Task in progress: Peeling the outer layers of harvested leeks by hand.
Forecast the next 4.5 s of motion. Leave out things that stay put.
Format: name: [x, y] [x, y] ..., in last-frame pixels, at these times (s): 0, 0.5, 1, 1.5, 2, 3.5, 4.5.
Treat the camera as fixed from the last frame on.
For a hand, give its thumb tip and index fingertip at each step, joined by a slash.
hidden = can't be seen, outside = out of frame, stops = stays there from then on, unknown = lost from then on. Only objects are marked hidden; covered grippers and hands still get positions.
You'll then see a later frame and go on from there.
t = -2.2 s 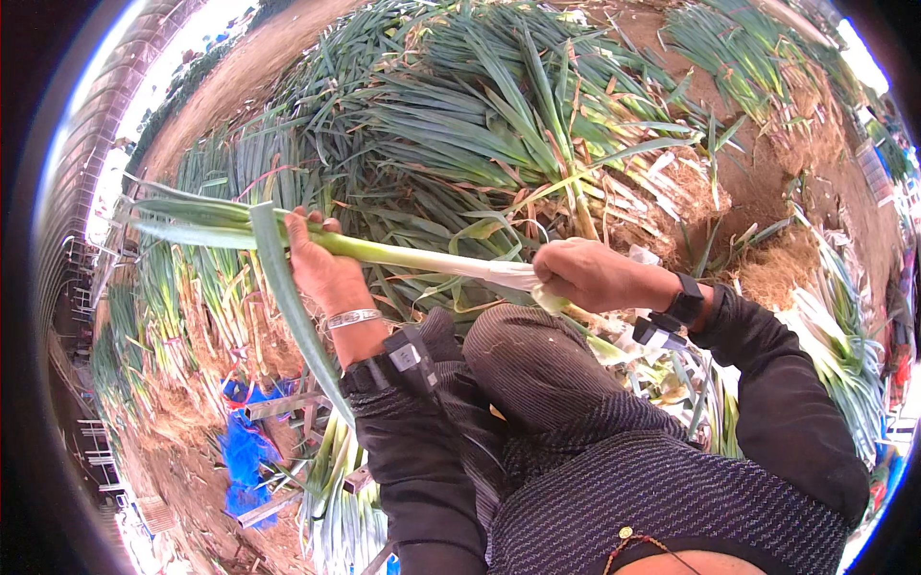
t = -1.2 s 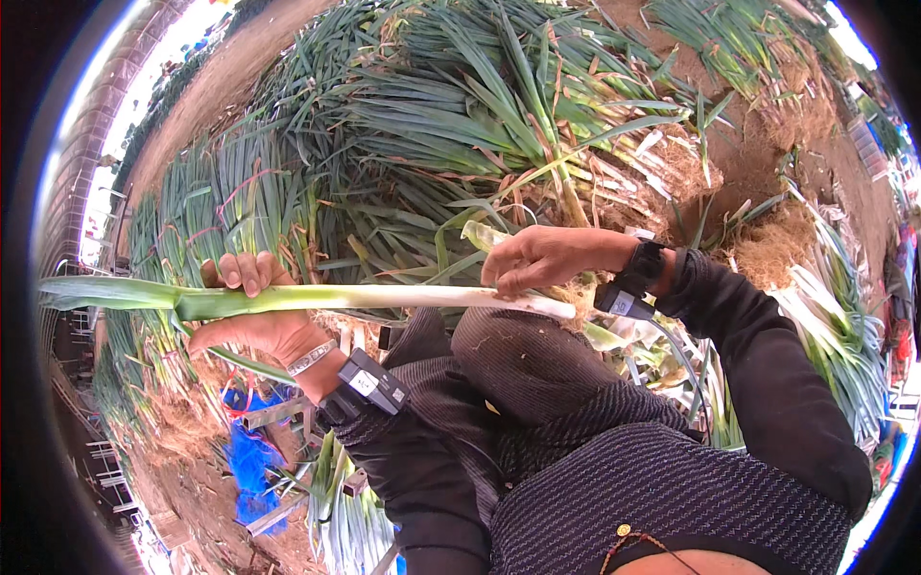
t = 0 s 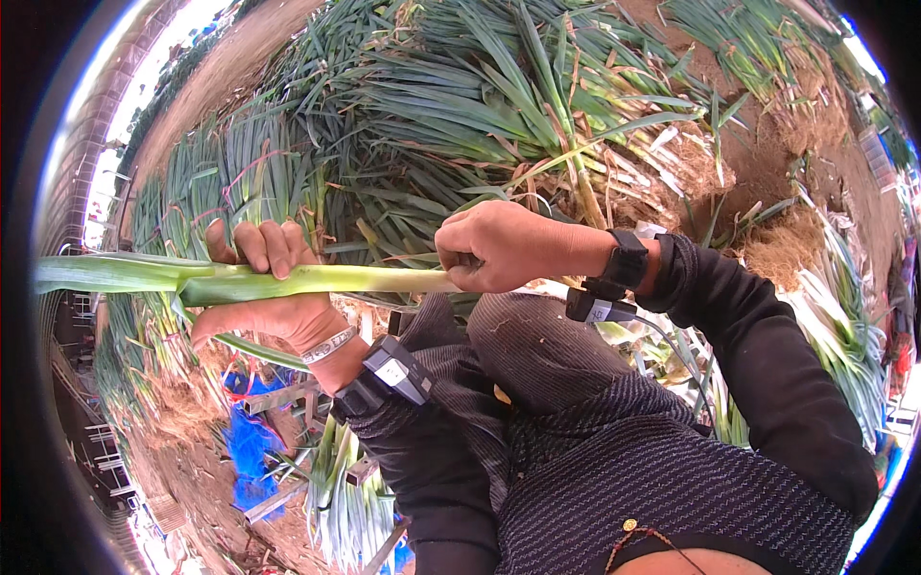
left hand: [197, 353]/[215, 214] [198, 352]/[220, 210] [198, 355]/[219, 208] [199, 356]/[219, 205] [200, 375]/[207, 227] [191, 306]/[213, 294] [204, 290]/[221, 289]
right hand: [460, 273]/[462, 264] [448, 272]/[451, 259] [452, 266]/[447, 256] [457, 268]/[452, 265] [513, 225]/[508, 235] [618, 211]/[613, 192] [550, 231]/[560, 225]

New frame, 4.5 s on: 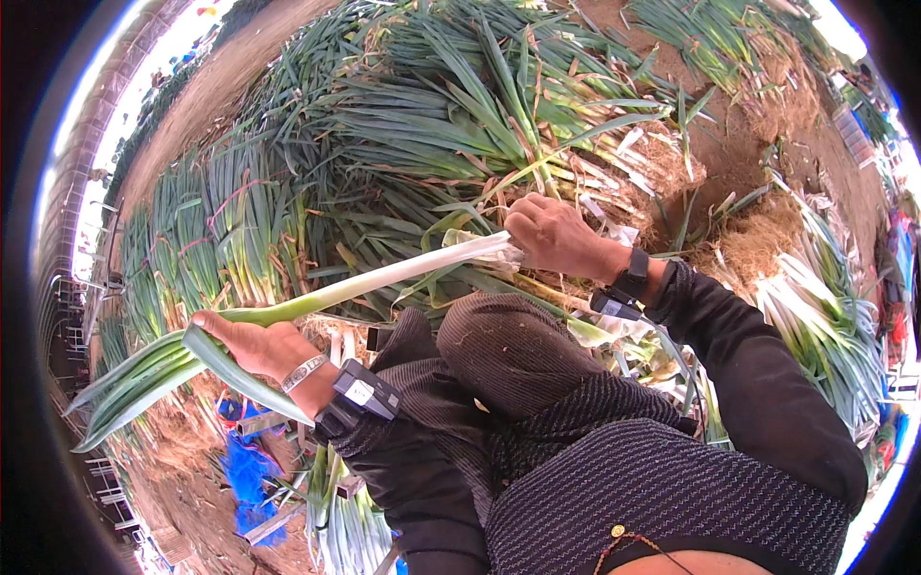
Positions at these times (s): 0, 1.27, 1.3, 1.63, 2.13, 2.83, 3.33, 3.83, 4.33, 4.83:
long leek with a drooping leaf: [319, 299] [232, 401] [226, 400] [205, 495] [337, 420] hidden hidden hidden hidden hidden
leek with dry brown outer sheath: [540, 167] [540, 167] [540, 167] [540, 167] [563, 152] [621, 98] [493, 179] [430, 199] [415, 214] [394, 228]
left hand: [191, 316]/[207, 316] [131, 468]/[141, 463] [132, 489]/[141, 485] [188, 561]/[177, 573] [296, 464]/[318, 459] [429, 187]/[440, 179] [425, 173]/[431, 164] [416, 186]/[399, 178] [397, 176]/[382, 172] [346, 178]/[336, 177]
right hand: [513, 241]/[522, 234] [612, 201]/[616, 200] [608, 200]/[611, 199] [626, 217]/[630, 215] [580, 255]/[589, 241] [581, 293]/[560, 272] [594, 301]/[565, 273] [452, 217]/[439, 196] [486, 248]/[472, 232] [557, 258]/[547, 249]

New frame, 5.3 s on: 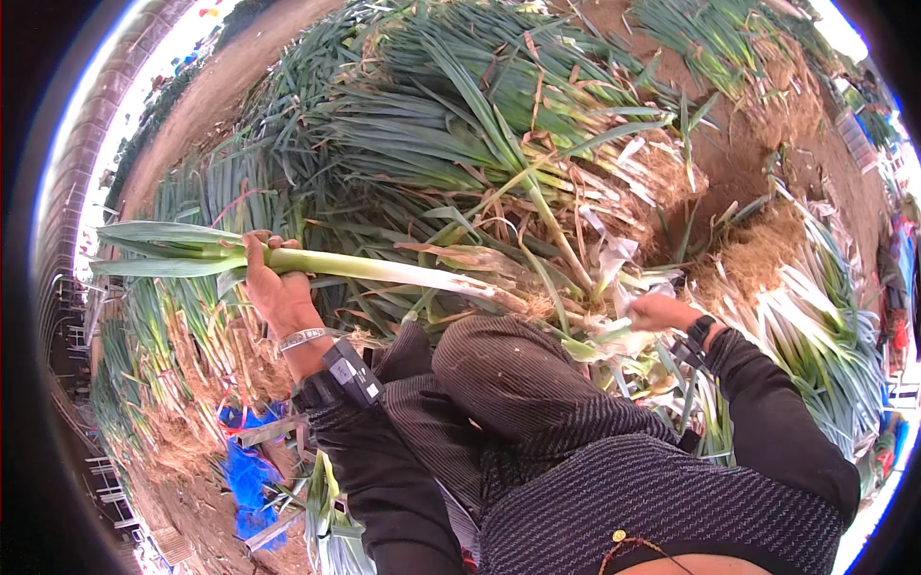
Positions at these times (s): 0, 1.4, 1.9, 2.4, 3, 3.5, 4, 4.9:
leek with dry brown outer sheath: [319, 262] [335, 259] [333, 266] [328, 269] [320, 269] [314, 283] [313, 290] [310, 302]
left hand: [250, 234]/[255, 234] [260, 230]/[270, 234] [260, 244]/[254, 254] [239, 263]/[237, 288] [209, 261]/[232, 260] [202, 269]/[216, 252] [207, 265]/[216, 236] [197, 287]/[210, 222]
right hand: [629, 323]/[624, 310] [471, 290]/[475, 275] [490, 303]/[496, 293] [566, 292]/[569, 276] [521, 277]/[516, 259] [493, 290]/[488, 284] [490, 303]/[488, 299] [476, 299]/[478, 296]

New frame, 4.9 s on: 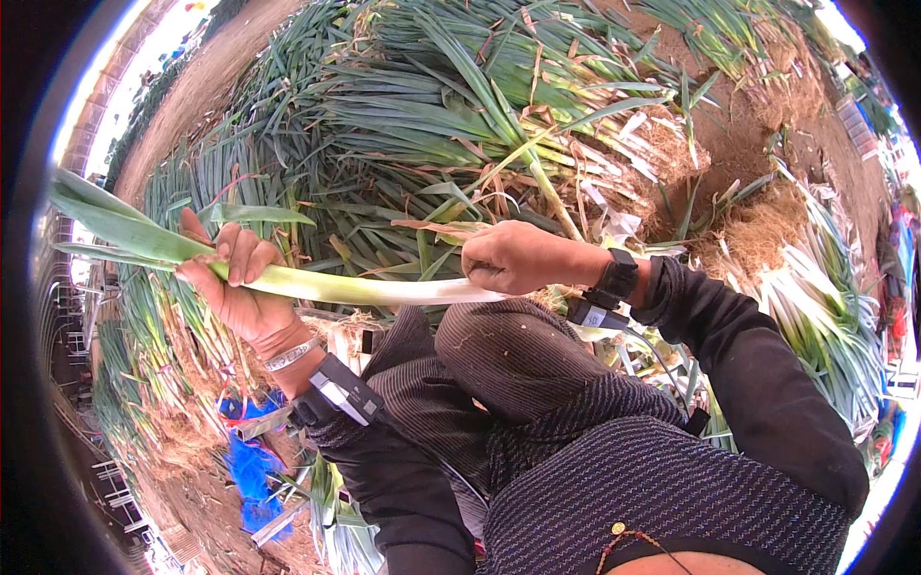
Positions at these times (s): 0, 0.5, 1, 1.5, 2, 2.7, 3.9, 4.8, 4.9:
leek with dry brown outer sheath: [305, 285] [305, 301] [303, 310] [308, 314] [297, 313] [364, 254] [328, 267] [845, 168] [896, 255]
left hand: [184, 276]/[197, 206] [172, 319]/[172, 236] [173, 352]/[162, 257] [187, 384]/[156, 283] [167, 395]/[148, 306] [219, 237]/[234, 200] [231, 240]/[256, 244] [847, 133]/[846, 91] [760, 69]/[745, 39]
right hand: [479, 275]/[482, 271] [509, 241]/[500, 244] [541, 274]/[520, 251] [435, 324]/[385, 258] [583, 264]/[577, 259] [560, 290]/[562, 266] [575, 279]/[575, 264] [682, 210]/[698, 192] [766, 210]/[775, 205]

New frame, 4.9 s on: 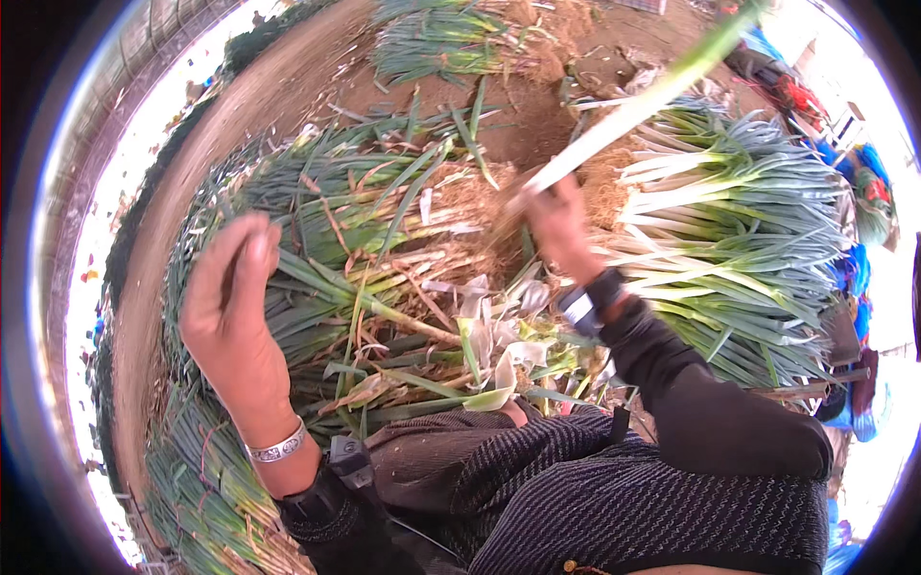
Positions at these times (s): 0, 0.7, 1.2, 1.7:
thick leek with yellowed outer leaves: [371, 305] [363, 305] [312, 329] [286, 406]
left hand: [259, 249]/[252, 225] [272, 422]/[272, 416] [278, 391]/[280, 384] [256, 394]/[256, 388]
right hand: [524, 196]/[530, 182] [436, 335]/[440, 325] [396, 386]/[388, 369] [409, 405]/[390, 386]

